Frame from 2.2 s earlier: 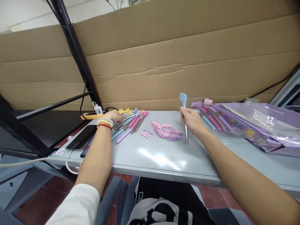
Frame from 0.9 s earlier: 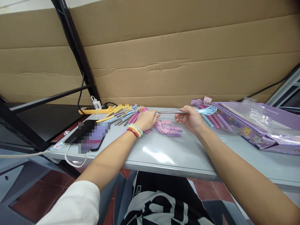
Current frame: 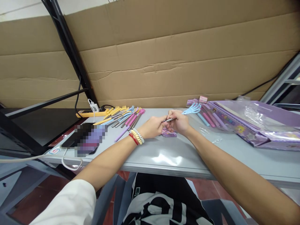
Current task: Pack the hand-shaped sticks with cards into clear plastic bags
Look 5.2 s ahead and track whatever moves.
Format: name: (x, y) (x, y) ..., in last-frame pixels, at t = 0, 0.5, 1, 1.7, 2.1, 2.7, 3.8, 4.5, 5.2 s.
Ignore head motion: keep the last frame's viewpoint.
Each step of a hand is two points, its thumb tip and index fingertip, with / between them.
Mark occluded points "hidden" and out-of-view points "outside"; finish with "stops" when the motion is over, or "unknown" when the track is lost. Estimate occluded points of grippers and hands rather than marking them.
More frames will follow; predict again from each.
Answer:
blue hand-shaped stick with metal shaft: (182, 114) (181, 115) (177, 117) (176, 111) (168, 115) (171, 118) (147, 110) (152, 111) (159, 118)
light blue handle sleeve: hidden (161, 120) (159, 122) (161, 116) (153, 118) (159, 121) hidden (146, 115) (151, 120)
left hand: (166, 124)/(172, 122) (137, 111)/(130, 114) (127, 116)/(122, 116) (160, 117)/(156, 123) (156, 119)/(150, 123) (163, 121)/(155, 129) (146, 112)/(145, 113) (153, 115)/(153, 113) (157, 121)/(157, 120)
right hand: (170, 118)/(173, 118) (175, 115)/(173, 116) (172, 116)/(170, 118) (171, 106)/(170, 111) (178, 105)/(176, 112) (176, 107)/(175, 115) (192, 123)/(198, 121) (190, 101)/(194, 103) (187, 101)/(186, 99)

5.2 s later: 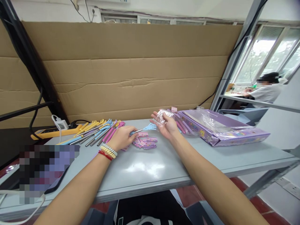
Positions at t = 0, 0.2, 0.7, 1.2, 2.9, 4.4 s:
blue hand-shaped stick with metal shaft: (139, 131) (140, 131) (141, 128) (137, 124) (134, 124) (139, 126)
light blue handle sleeve: (132, 133) (133, 133) (135, 131) (131, 129) (128, 128) (132, 130)
clear plastic bag: (164, 117) (163, 118) (157, 118) (167, 117) (158, 119) (161, 123)
left hand: (137, 134)/(138, 133) (137, 134)/(138, 132) (140, 131)/(140, 130) (136, 128)/(137, 127) (133, 127)/(133, 127) (138, 130)/(137, 129)
right hand: (162, 113)/(160, 111) (163, 113)/(162, 111) (160, 114)/(153, 112) (162, 111)/(158, 118) (164, 122)/(167, 121) (154, 114)/(147, 118)

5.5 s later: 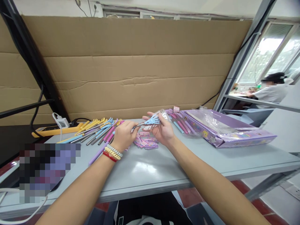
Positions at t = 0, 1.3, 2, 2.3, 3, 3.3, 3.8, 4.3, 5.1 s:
blue hand-shaped stick with metal shaft: (142, 124) (140, 124) (150, 122) (153, 123) (159, 120) (161, 117) (159, 116) (155, 114) (151, 114)
light blue handle sleeve: hidden hidden (140, 127) (143, 128) (149, 126) (151, 125) (152, 126) (151, 123) (148, 124)
clear plastic bag: (159, 119) (157, 117) (165, 117) (161, 120) (173, 112) (168, 109) (165, 109) (158, 112) (152, 112)
left hand: (138, 127)/(138, 126) (137, 126)/(138, 126) (140, 131)/(137, 132) (142, 131)/(140, 126) (142, 133)/(143, 131) (143, 134)/(143, 133) (143, 134)/(145, 127) (143, 135)/(147, 127) (141, 137)/(147, 129)
right hand: (158, 114)/(149, 114) (154, 114)/(147, 118) (159, 113)/(157, 116) (151, 118)/(146, 123) (157, 117)/(151, 119) (148, 121)/(143, 125) (146, 124)/(143, 129) (143, 128)/(141, 134) (140, 132)/(139, 138)

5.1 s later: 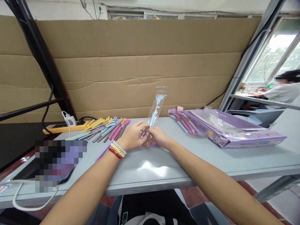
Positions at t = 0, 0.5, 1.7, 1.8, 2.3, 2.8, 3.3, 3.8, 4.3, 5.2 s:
blue hand-shaped stick with metal shaft: (155, 113) (148, 115) (131, 117) (132, 116) (136, 115) (136, 116) (139, 117) (142, 118) (140, 117) (142, 123)
light blue handle sleeve: (152, 122) (148, 126) (137, 126) (136, 126) (140, 125) (139, 126) (142, 127) (144, 128) (144, 128) (145, 133)
clear plastic bag: (156, 111) (148, 115) (130, 116) (131, 115) (135, 112) (135, 113) (138, 114) (141, 114) (138, 113) (141, 119)
left hand: (146, 135)/(151, 128) (147, 125)/(147, 129) (139, 119)/(137, 124) (141, 120)/(138, 124) (145, 124)/(141, 127) (144, 126)/(140, 128) (147, 129)/(144, 131) (148, 131)/(146, 129) (147, 130)/(147, 124) (149, 134)/(146, 133)
right hand: (144, 131)/(143, 136) (144, 135)/(142, 139) (141, 138)/(139, 141) (141, 139)/(140, 141) (140, 138)/(144, 143) (141, 136)/(147, 141) (142, 138)/(149, 141) (143, 136)/(150, 138) (144, 131)/(151, 125) (142, 135)/(150, 144)

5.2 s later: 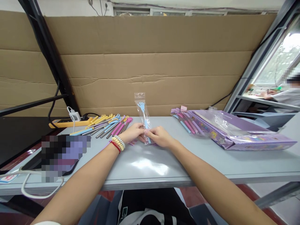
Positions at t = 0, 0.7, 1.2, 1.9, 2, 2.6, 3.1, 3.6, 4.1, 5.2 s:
blue hand-shaped stick with metal shaft: (145, 121) (144, 119) (145, 119) (145, 119) (145, 119) (145, 120) (145, 122) (145, 122) (144, 120) (137, 121)
clear plastic bag: (144, 117) (143, 116) (143, 116) (143, 117) (143, 117) (143, 117) (143, 118) (143, 118) (142, 116) (133, 118)
left hand: (151, 132)/(149, 131) (150, 126)/(150, 130) (152, 128)/(149, 130) (150, 128)/(150, 130) (151, 128)/(150, 131) (152, 130)/(149, 132) (152, 131)/(148, 133) (152, 130)/(147, 133) (152, 129)/(147, 131) (142, 119)/(140, 122)
right hand: (144, 132)/(152, 142) (143, 139)/(154, 139) (147, 136)/(155, 139) (148, 136)/(155, 139) (148, 136)/(155, 139) (148, 137)/(156, 139) (148, 138)/(155, 140) (148, 137)/(155, 140) (148, 137)/(156, 139) (151, 140)/(159, 133)

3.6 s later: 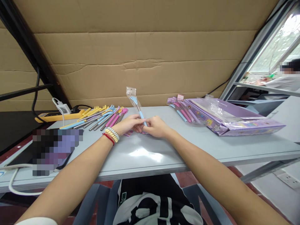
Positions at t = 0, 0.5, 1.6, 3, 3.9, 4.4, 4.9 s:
blue hand-shaped stick with metal shaft: (140, 112) (139, 110) (131, 111) (133, 113) (133, 114) (132, 110) (132, 111)
clear plastic bag: (138, 108) (137, 106) (127, 108) (127, 107) (127, 108) (127, 106) (126, 106)
left hand: (147, 120)/(143, 123) (147, 119)/(142, 121) (137, 109)/(134, 112) (117, 96)/(119, 100) (118, 97)/(117, 100) (112, 97)/(115, 98) (116, 98)/(112, 98)
right hand: (144, 128)/(151, 130) (143, 127)/(152, 129) (147, 130)/(155, 123) (149, 128)/(153, 125) (144, 129)/(152, 128) (151, 124)/(152, 125) (150, 124)/(152, 125)

